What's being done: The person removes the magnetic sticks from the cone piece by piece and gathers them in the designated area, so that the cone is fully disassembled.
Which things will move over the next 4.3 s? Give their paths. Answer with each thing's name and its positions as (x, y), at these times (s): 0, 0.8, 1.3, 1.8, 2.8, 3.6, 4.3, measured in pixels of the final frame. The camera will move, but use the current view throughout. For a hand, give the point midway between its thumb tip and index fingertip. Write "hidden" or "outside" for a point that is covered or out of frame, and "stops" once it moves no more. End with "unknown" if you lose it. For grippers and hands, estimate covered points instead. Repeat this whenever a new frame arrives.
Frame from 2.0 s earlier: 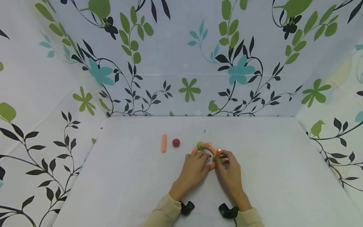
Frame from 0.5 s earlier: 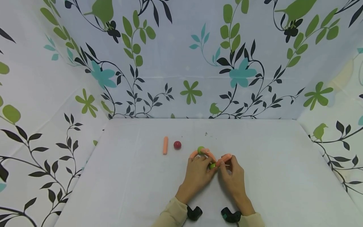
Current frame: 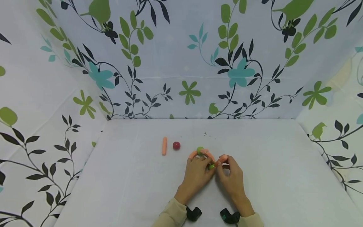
straight peach magnetic stick: (222, 159) (226, 147) (210, 146) (197, 145) (188, 147) (184, 146) (184, 146)
straight peach magnetic stick: (204, 152) (205, 156) (204, 166) (205, 171) (204, 173) (208, 173) (213, 169)
curved peach magnetic stick: (211, 157) (213, 163) (212, 173) (212, 180) (211, 181) (216, 179) hidden
curved peach magnetic stick: hidden hidden hidden hidden (191, 192) (201, 197) (210, 195)
curved peach magnetic stick: (192, 155) (193, 158) (195, 163) (197, 166) (198, 168) (198, 171) (196, 178)
green ball: (200, 151) (203, 154) (206, 163) (208, 168) (207, 170) (206, 168) (206, 167)
green ball: (212, 166) (212, 174) (208, 186) (204, 193) (203, 194) (214, 193) (222, 187)
green ball: hidden hidden hidden hidden (186, 175) (191, 186) (198, 189)
left hand: (211, 166) (210, 173) (208, 185) (205, 192) (192, 175) (196, 173) (200, 165)
right hand: (217, 161) (222, 144) (207, 142) (194, 142) (188, 146) (204, 154) (207, 170)

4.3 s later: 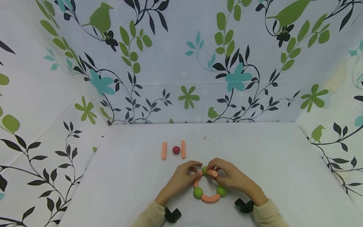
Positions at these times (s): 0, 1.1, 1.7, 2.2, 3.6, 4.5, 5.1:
straight peach magnetic stick: (212, 173) (211, 172) (215, 165) (213, 153) (196, 151) stops
curved peach magnetic stick: hidden (215, 178) (216, 178) (215, 178) (204, 178) (204, 176) (204, 175)
curved peach magnetic stick: (196, 182) (196, 184) (196, 184) (197, 189) (191, 196) stops
green ball: (205, 170) (204, 171) (204, 172) (203, 176) (193, 180) stops
green ball: (222, 191) (222, 190) (222, 190) (223, 190) (215, 185) stops
green ball: (198, 193) (199, 195) (199, 196) (202, 202) (202, 206) (203, 204) (202, 203)
left hand: (199, 169) (203, 170) (202, 170) (201, 174) (192, 179) stops
right hand: (206, 174) (205, 174) (207, 168) (206, 157) (194, 150) (196, 153) (198, 170)

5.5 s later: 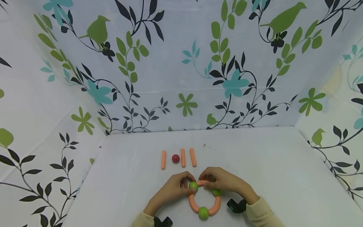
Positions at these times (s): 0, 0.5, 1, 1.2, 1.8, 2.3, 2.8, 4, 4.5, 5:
curved peach magnetic stick: (204, 183) (204, 183) (204, 183) (204, 182) (206, 180) (208, 181) (209, 181) hidden (233, 191) (232, 190)
curved peach magnetic stick: (216, 207) (217, 207) (217, 207) (216, 208) (214, 209) (215, 208) (215, 209) (215, 193) stops
curved peach magnetic stick: (192, 203) (193, 203) (193, 203) (192, 205) (191, 202) (193, 205) (192, 193) (214, 169) stops
green ball: (193, 187) (194, 187) (194, 187) (194, 188) (195, 186) (195, 186) (194, 186) (224, 169) stops
green ball: (217, 192) (217, 193) (217, 193) (216, 193) (216, 193) (217, 193) (217, 193) (227, 194) (225, 192) (224, 194)
green ball: (204, 213) (204, 213) (204, 213) (203, 215) (200, 213) (201, 213) (203, 213) hidden (205, 175) (206, 175)
left hand: (193, 186) (193, 186) (193, 186) (194, 187) (194, 185) (197, 193) (206, 215) (208, 186) (216, 192) (216, 192)
right hand: (198, 182) (195, 183) (195, 183) (197, 182) (199, 179) (206, 182) (212, 187) (227, 192) stops

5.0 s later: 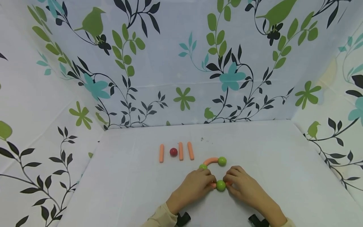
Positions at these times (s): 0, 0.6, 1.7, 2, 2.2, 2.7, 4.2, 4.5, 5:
curved peach magnetic stick: (229, 182) (232, 175) (223, 158) (218, 157) (215, 155) (208, 149) stops
curved peach magnetic stick: (213, 185) (210, 186) (194, 195) (192, 196) (191, 197) (190, 197) (194, 191) (194, 194) (196, 204)
curved peach magnetic stick: (210, 160) (211, 160) (206, 171) (206, 172) (206, 173) (205, 173) (209, 172) (209, 172) (204, 176)
green ball: (222, 161) (222, 162) (217, 177) (217, 178) (217, 179) (217, 180) hidden (220, 177) (215, 177)
green ball: (221, 185) (218, 188) (201, 201) (199, 202) (199, 202) (198, 205) (201, 202) (201, 203) (209, 211)
green ball: (203, 168) (203, 168) (194, 175) (194, 176) (194, 176) (194, 178) (198, 177) (198, 176) (196, 185)
left hand: (212, 184) (209, 186) (194, 196) (194, 197) (193, 198) (192, 199) (195, 177) stops
right hand: (222, 184) (225, 179) (219, 162) (215, 158) (212, 156) (205, 149) (207, 172) (209, 175) (207, 177)

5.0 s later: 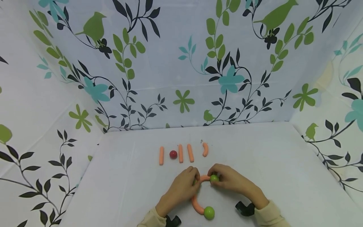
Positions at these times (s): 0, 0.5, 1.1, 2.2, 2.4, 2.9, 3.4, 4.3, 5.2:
curved peach magnetic stick: (204, 178) (199, 182) (199, 181) (199, 181) (199, 181) (199, 181) (198, 180) (197, 180) (186, 172)
green ball: (214, 179) (211, 180) (212, 179) (215, 150) (213, 148) stops
green ball: (209, 213) (209, 216) (209, 216) (209, 216) (209, 216) (209, 216) (210, 215) (210, 214) (207, 197)
green ball: (196, 187) (193, 195) (193, 195) (192, 195) (192, 195) (192, 195) (193, 195) hidden hidden
left hand: (197, 180) (198, 181) (197, 181) (198, 181) (198, 180) (198, 181) (197, 179) (198, 203) (189, 187)
right hand: (207, 179) (203, 181) (206, 179) (209, 150) (208, 147) (207, 146) (210, 146) (215, 160) (203, 190)

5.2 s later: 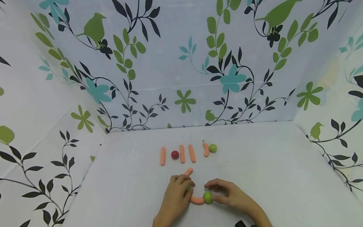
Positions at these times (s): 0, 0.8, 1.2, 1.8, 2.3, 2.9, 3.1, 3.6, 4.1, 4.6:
green ball: (208, 197) (208, 196) (207, 196) (208, 195) (210, 195) (210, 193) (211, 191) (211, 188) (216, 172) (224, 147)
left hand: (190, 187) (195, 191) (198, 199) stops
right hand: (205, 191) (200, 196) (200, 197) (200, 198) (202, 197) (202, 195) (203, 192) (203, 188) (211, 172) (221, 147)

